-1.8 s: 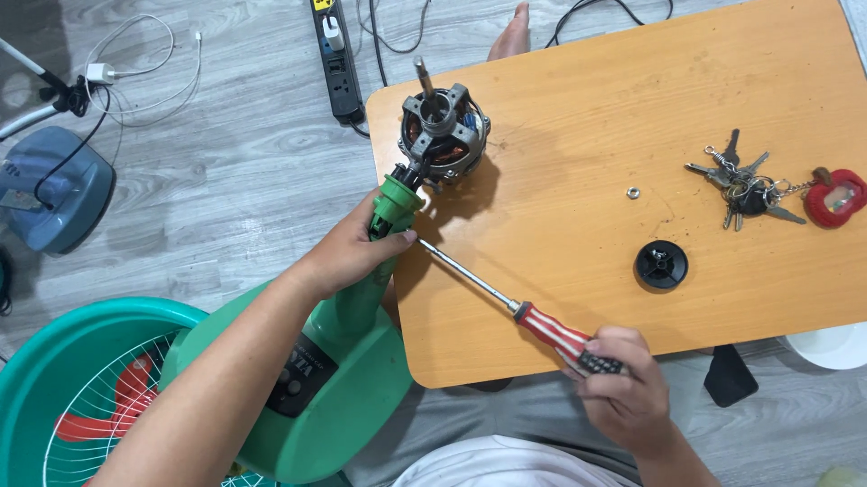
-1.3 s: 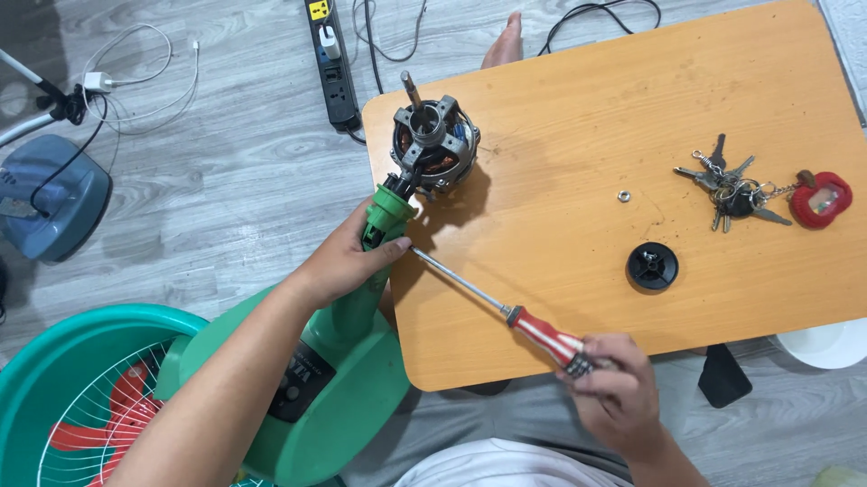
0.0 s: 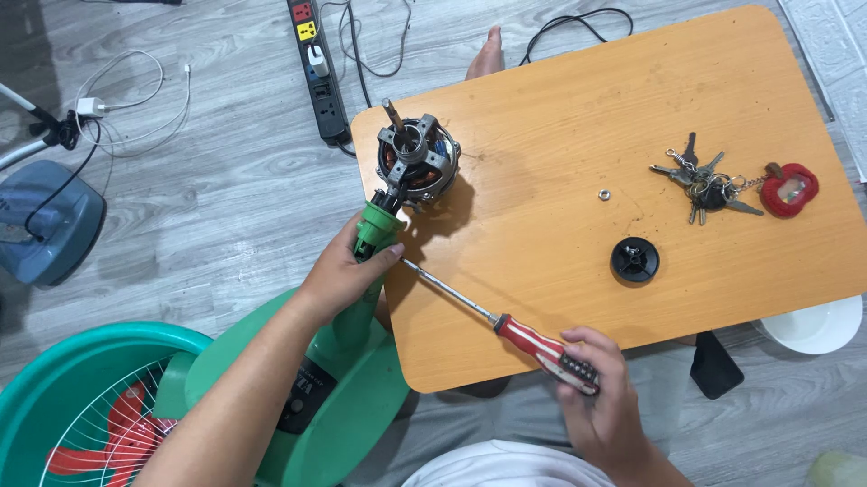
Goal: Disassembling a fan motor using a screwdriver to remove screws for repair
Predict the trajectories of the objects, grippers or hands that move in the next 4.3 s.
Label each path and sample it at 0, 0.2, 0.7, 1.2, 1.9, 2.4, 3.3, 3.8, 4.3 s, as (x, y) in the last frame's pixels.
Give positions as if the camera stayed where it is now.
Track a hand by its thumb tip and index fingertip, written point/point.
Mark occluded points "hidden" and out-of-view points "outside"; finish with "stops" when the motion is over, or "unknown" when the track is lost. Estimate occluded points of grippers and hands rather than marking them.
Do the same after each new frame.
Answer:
screwdriver with American flag handle: (501, 323) (494, 337) (508, 320) (512, 317) (500, 336) (506, 325) (501, 331) (506, 334) (489, 365)
right hand: (552, 388)/(565, 357) (535, 414)/(537, 415) (552, 383)/(559, 367) (561, 371)/(565, 353) (538, 416)/(535, 415) (564, 360)/(559, 325) (535, 378)/(537, 347) (541, 387)/(538, 383) (518, 427)/(521, 424)

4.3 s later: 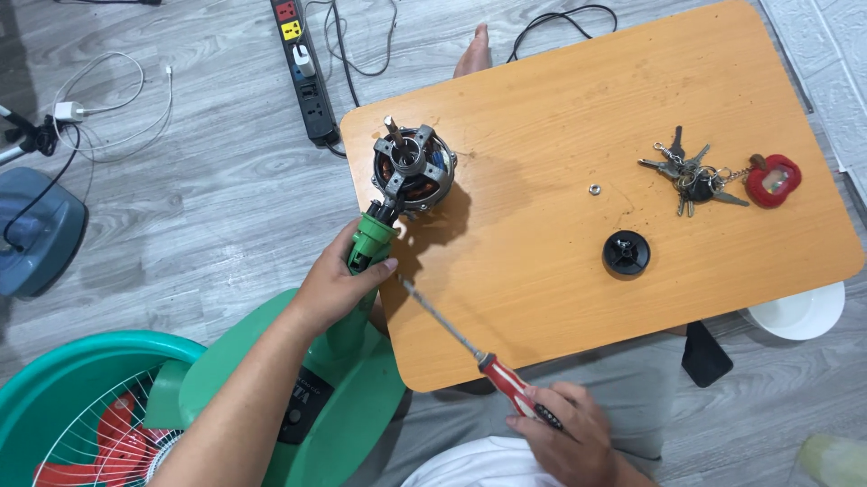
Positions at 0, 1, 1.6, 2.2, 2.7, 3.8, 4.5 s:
green fan stand with exposed motor: (370, 243) (372, 244) (372, 243) (369, 246) (375, 253) (377, 261) (360, 257)
screwdriver with American flag handle: (485, 361) (513, 277) stops
silver bolt: (390, 261) (392, 267) (384, 266) (386, 268) (390, 275) (391, 282) hidden
left hand: (391, 268)/(381, 222) (372, 248)/(379, 219) (374, 247)/(380, 218) (376, 250)/(377, 222) (380, 258)/(383, 225) (383, 268)/(387, 233) (384, 270)/(376, 241)
right hand: (514, 422)/(517, 418) (398, 284)/(402, 284) (385, 268)/(399, 271) (391, 281)/(399, 285) (394, 284)/(410, 305) (407, 297)/(406, 284) (682, 354)/(699, 321)

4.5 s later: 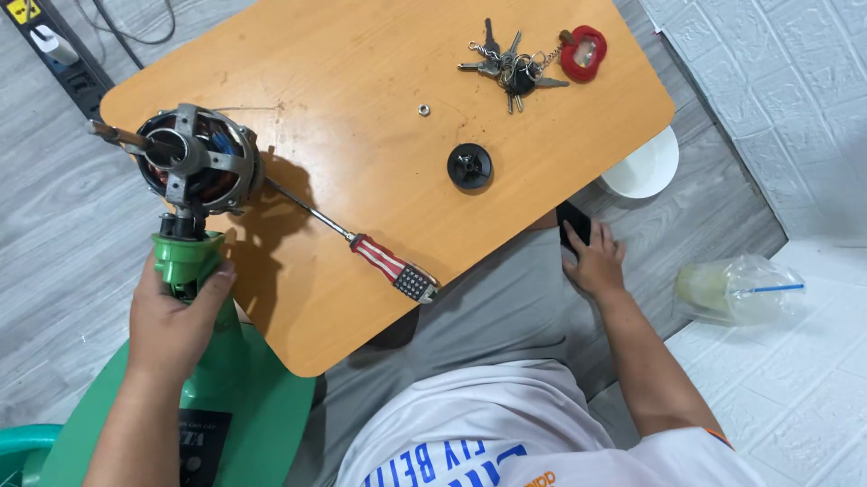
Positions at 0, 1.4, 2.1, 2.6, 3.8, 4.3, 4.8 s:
green fan stand with exposed motor: (187, 271) (208, 264) (202, 282) (187, 284) (203, 280) (159, 260) (170, 254)
screwdriver with American flag handle: (358, 242) (358, 242) (358, 242) (358, 242) (371, 239) (365, 298) (363, 293)
silver bolt: hidden (244, 275) (231, 291) (231, 291) hidden (204, 274) (221, 269)
left hand: (224, 276)/(204, 245) (208, 276)/(204, 229) (201, 292)/(204, 239) (184, 296)/(192, 238) (242, 299)/(205, 237) (199, 276)/(172, 231) (207, 275)/(176, 224)
right hand: (564, 256)/(571, 222) (379, 365)/(361, 346) (253, 295)/(266, 299) (243, 286)/(251, 305) (406, 269)/(397, 239) (404, 312)/(403, 298) (402, 311)/(400, 297)

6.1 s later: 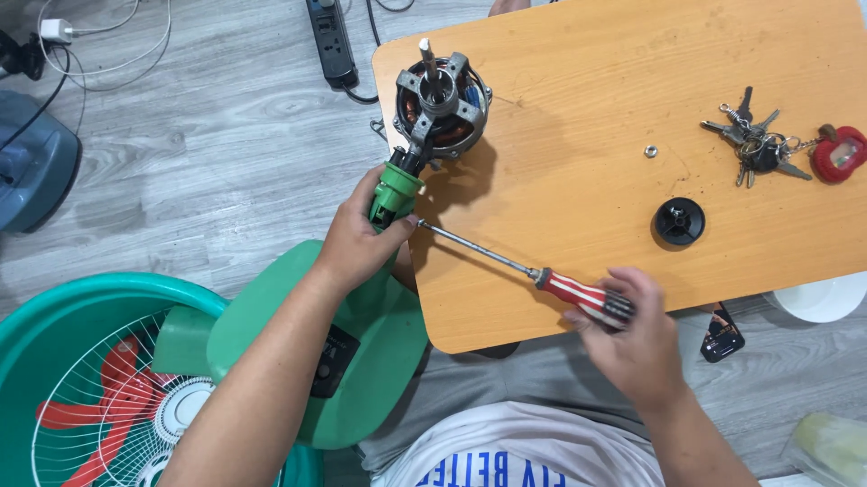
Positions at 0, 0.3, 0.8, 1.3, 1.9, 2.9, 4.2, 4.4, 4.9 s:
green fan stand with exposed motor: (393, 198) (391, 197) (396, 196) (396, 200) (394, 196) (369, 202) (401, 208) stops
screwdriver with American flag handle: (543, 277) (541, 284) (543, 285) (548, 275) (539, 286) (539, 284) (538, 300) (536, 301) (553, 271)
silver bolt: (419, 222) (419, 223) (424, 222) (425, 225) (420, 222) (436, 223) stops
left hand: (409, 224)/(401, 170) (408, 223)/(397, 169) (417, 219)/(405, 169) (419, 221)/(408, 173) (416, 221)/(410, 175) (391, 222)/(381, 186) (432, 232)/(419, 188) (429, 228)/(415, 188) (431, 226)/(416, 174)
right hand: (568, 319)/(614, 271) (612, 326)/(635, 306) (597, 335)/(604, 353) (662, 290)/(637, 269) (589, 351)/(588, 346) (589, 332)/(605, 310) (610, 294)/(569, 295) (581, 326)/(574, 307) (571, 304)/(614, 265)

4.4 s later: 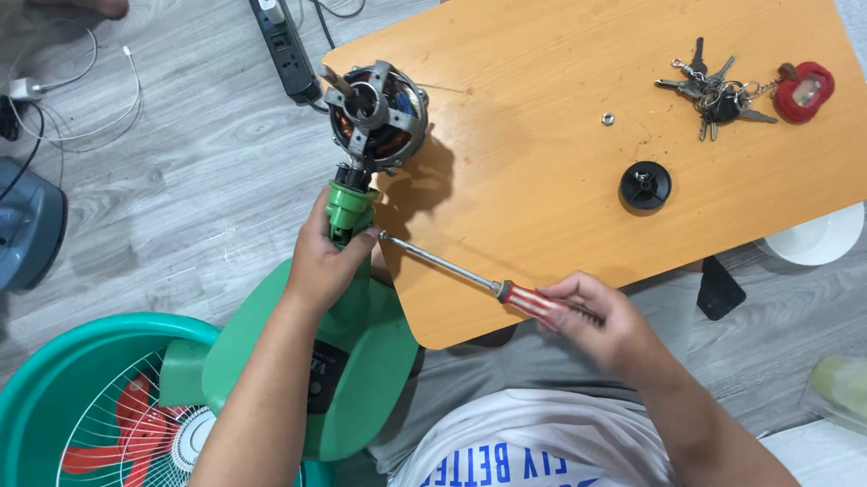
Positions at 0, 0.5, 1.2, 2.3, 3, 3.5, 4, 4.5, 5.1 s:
screwdriver with American flag handle: (504, 291) (516, 260) (510, 279) (522, 270) (516, 267) (509, 284) stops
left hand: (382, 233)/(363, 196) (384, 231)/(364, 182) (385, 227)/(366, 183) (390, 235)/(371, 194) (389, 234)/(374, 197) (377, 230)/(357, 176) (378, 234)/(361, 186) stops
right hand: (547, 311)/(541, 293) (537, 291)/(574, 246) (550, 322)/(554, 302) (570, 304)/(600, 244) (558, 297)/(580, 264) (553, 337)/(557, 341) (579, 325)/(572, 291) (558, 319)/(574, 271) (584, 302)/(578, 262)

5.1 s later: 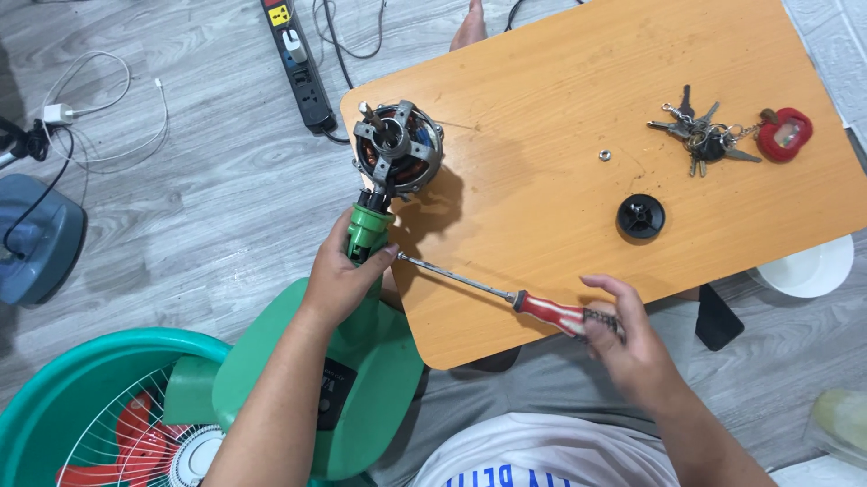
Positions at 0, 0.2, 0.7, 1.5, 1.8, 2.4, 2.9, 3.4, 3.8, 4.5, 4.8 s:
green fan stand with exposed motor: (366, 235) (364, 231) (367, 235) (374, 237) (368, 236) (370, 234) (370, 239) (380, 250) (392, 267) (404, 288) (406, 292)
screwdriver with American flag handle: (519, 300) (516, 302) (521, 296) (519, 314) (521, 301) (519, 312) (560, 282) (561, 257) (538, 242) stops
silver bolt: (400, 254) (397, 252) (401, 256) (408, 257) (398, 252) (396, 262) (474, 210) (463, 139) (463, 139) (411, 221) (426, 236)
left hand: (392, 254)/(376, 207) (389, 251)/(370, 204) (392, 255)/(377, 208) (400, 259)/(380, 212) (381, 268)/(372, 208) (372, 256)/(371, 212) (368, 266)/(371, 218) (374, 298)/(375, 226) (397, 321)/(386, 242) (396, 335)/(400, 251) (389, 340)/(400, 258)
right hand: (589, 320)/(583, 282) (564, 348)/(558, 333) (595, 315)/(591, 283) (587, 310)/(560, 292) (563, 347)/(574, 318) (555, 357)/(564, 320) (593, 331)/(607, 300) (586, 291)/(595, 272) (498, 111)/(502, 79) (414, 217)/(384, 181) (425, 228)/(383, 195)

